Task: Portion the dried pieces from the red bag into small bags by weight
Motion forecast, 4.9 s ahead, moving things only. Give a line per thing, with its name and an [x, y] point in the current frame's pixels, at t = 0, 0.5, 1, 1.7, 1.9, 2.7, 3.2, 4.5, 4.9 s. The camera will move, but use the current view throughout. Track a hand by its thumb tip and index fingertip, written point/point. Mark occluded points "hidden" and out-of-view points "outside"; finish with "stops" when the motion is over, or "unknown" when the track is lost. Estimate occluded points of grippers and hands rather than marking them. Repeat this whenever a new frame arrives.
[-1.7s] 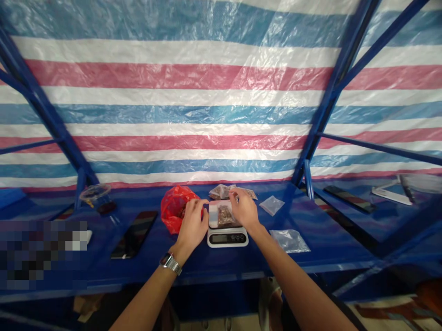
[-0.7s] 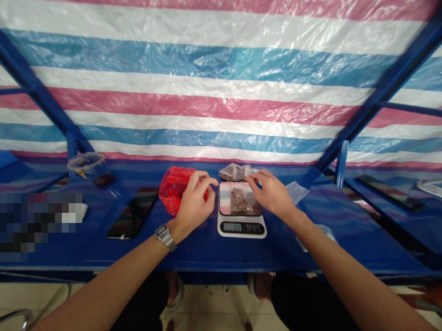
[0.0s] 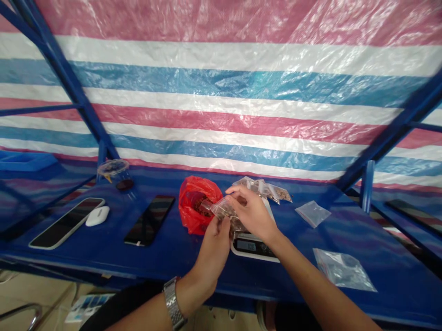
small clear zip bag of dried pieces: [224, 211] [201, 210] [203, 205] [246, 212] [247, 213] [247, 213] [247, 213] [200, 206] [195, 207]
left hand: [232, 213]/[233, 213] [205, 207]/[210, 212] [205, 209]/[207, 198] [227, 213]/[226, 199] [225, 214]/[229, 204] [227, 223]/[236, 223] [223, 223]/[233, 224] [203, 218]/[209, 214] [200, 215]/[207, 215]
right hand: [228, 197]/[225, 195] [207, 198]/[198, 199] [208, 195]/[207, 193] [255, 197]/[253, 195] [267, 202]/[263, 199] [280, 202]/[273, 202] [262, 199]/[258, 196] [202, 195]/[198, 190] [198, 198]/[193, 194]

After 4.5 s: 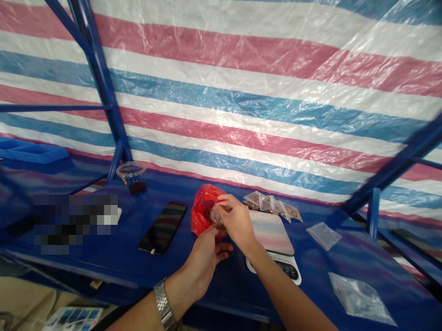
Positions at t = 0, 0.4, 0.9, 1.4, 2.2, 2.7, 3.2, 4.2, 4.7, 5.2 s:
small clear zip bag of dried pieces: [218, 216] [213, 217] [213, 218] [224, 221] [268, 232] [268, 232] [268, 232] [278, 233] [278, 232] [284, 235]
left hand: [221, 230]/[227, 226] [218, 226]/[226, 227] [215, 227]/[223, 226] [219, 221]/[220, 210] [246, 224]/[246, 218] [244, 222]/[247, 216] [250, 225]/[254, 218] [273, 221]/[269, 219] [272, 217]/[268, 220] [277, 219]/[273, 221]
right hand: [220, 206]/[216, 200] [215, 208]/[211, 203] [216, 210]/[212, 208] [231, 213]/[231, 207] [294, 219]/[288, 213] [305, 225]/[297, 222] [292, 222]/[284, 220] [286, 218]/[285, 213] [284, 218]/[282, 209] [286, 219]/[284, 207]

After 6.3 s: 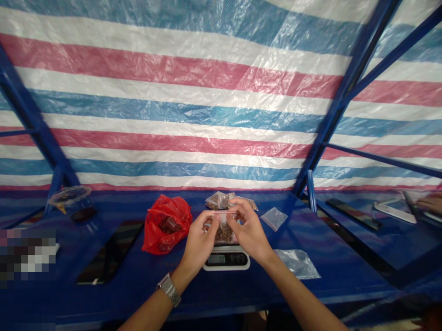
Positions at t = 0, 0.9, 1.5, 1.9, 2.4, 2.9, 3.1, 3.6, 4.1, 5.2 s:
small clear zip bag of dried pieces: [224, 229] [247, 208] stops
small clear zip bag: [274, 218] [274, 218] [244, 223] [225, 227] [211, 228] [122, 245] [131, 259] [107, 236] [138, 226] [123, 215]
small clear scoop: [169, 225] [169, 225] [169, 225] [169, 225] [169, 225] [169, 225] [164, 226] [179, 223] stops
left hand: [221, 216]/[222, 217] [196, 211]/[203, 205] [191, 220]/[197, 214] [235, 242]/[226, 212] [215, 236]/[215, 217] [144, 227]/[149, 235] [158, 234]/[158, 247] [141, 218]/[145, 219] [160, 222]/[161, 224] [144, 211]/[144, 206]
right hand: [227, 214]/[229, 204] [252, 199]/[252, 194] [267, 211]/[266, 207] [226, 225]/[222, 214] [219, 220]/[218, 212] [184, 233]/[173, 236] [171, 229]/[167, 228] [183, 223]/[189, 219] [185, 215]/[184, 214] [179, 223]/[179, 221]

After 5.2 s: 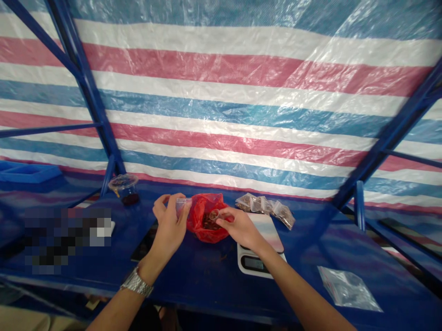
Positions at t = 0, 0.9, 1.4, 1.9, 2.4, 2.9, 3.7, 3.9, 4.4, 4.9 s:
small clear zip bag: [182, 206] [206, 215] [182, 217] [199, 227] [192, 224] [204, 223] [195, 225] [196, 225] [198, 221] [196, 216]
left hand: [188, 204]/[186, 199] [210, 220]/[211, 210] [194, 216]/[190, 209] [207, 215]/[208, 220] [200, 212]/[200, 212] [211, 228]/[209, 216] [201, 222]/[196, 219] [203, 222]/[198, 218] [205, 212]/[201, 212] [206, 214]/[201, 209]
right hand: [217, 220]/[215, 217] [217, 211]/[205, 205] [220, 222]/[209, 217] [222, 226]/[217, 222] [215, 228]/[210, 225] [218, 216]/[210, 209] [218, 218]/[210, 210] [225, 219]/[217, 210] [219, 222]/[214, 217] [217, 218]/[212, 215]

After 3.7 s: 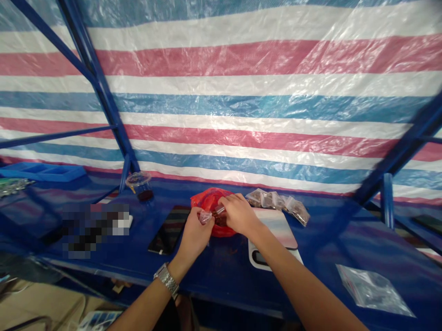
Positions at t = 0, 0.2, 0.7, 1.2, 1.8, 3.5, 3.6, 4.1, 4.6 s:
small clear zip bag: [205, 219] [206, 219] [207, 216] [205, 210] [212, 216] [202, 213] [204, 216] [205, 215] [214, 214]
red plastic bag: [215, 211] [215, 211] [222, 212] [222, 215] [222, 215] [222, 214] [221, 216] [224, 219] [227, 219]
small clear scoop: [220, 211] [225, 211] [225, 218] [224, 211] [217, 212] [224, 216] [225, 218] [227, 220] [221, 209]
left hand: [211, 217]/[206, 214] [212, 217]/[208, 213] [214, 207]/[210, 206] [216, 209]/[210, 204] [220, 218]/[220, 207] [209, 219]/[208, 211] [210, 221]/[210, 214] [214, 221]/[212, 212] [219, 216]/[219, 211]
right hand: [228, 213]/[219, 205] [235, 214]/[226, 205] [228, 217]/[224, 212] [226, 212]/[222, 210] [223, 213]/[210, 207] [238, 219]/[225, 214] [238, 220]/[226, 214] [230, 223]/[224, 218] [225, 212]/[221, 206]

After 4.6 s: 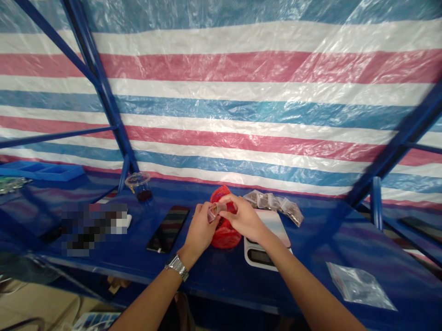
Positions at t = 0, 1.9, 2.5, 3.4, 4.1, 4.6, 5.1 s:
small clear zip bag: [212, 214] hidden [207, 219] [229, 212] [206, 205] [238, 206] [282, 217]
small clear scoop: [219, 209] [224, 221] [232, 216] [237, 209] hidden hidden hidden
right hand: [222, 212]/[219, 206] [228, 226]/[225, 220] [235, 221]/[230, 216] [240, 211]/[233, 208] [229, 212]/[224, 203] [254, 199]/[249, 200] [298, 207]/[291, 206]

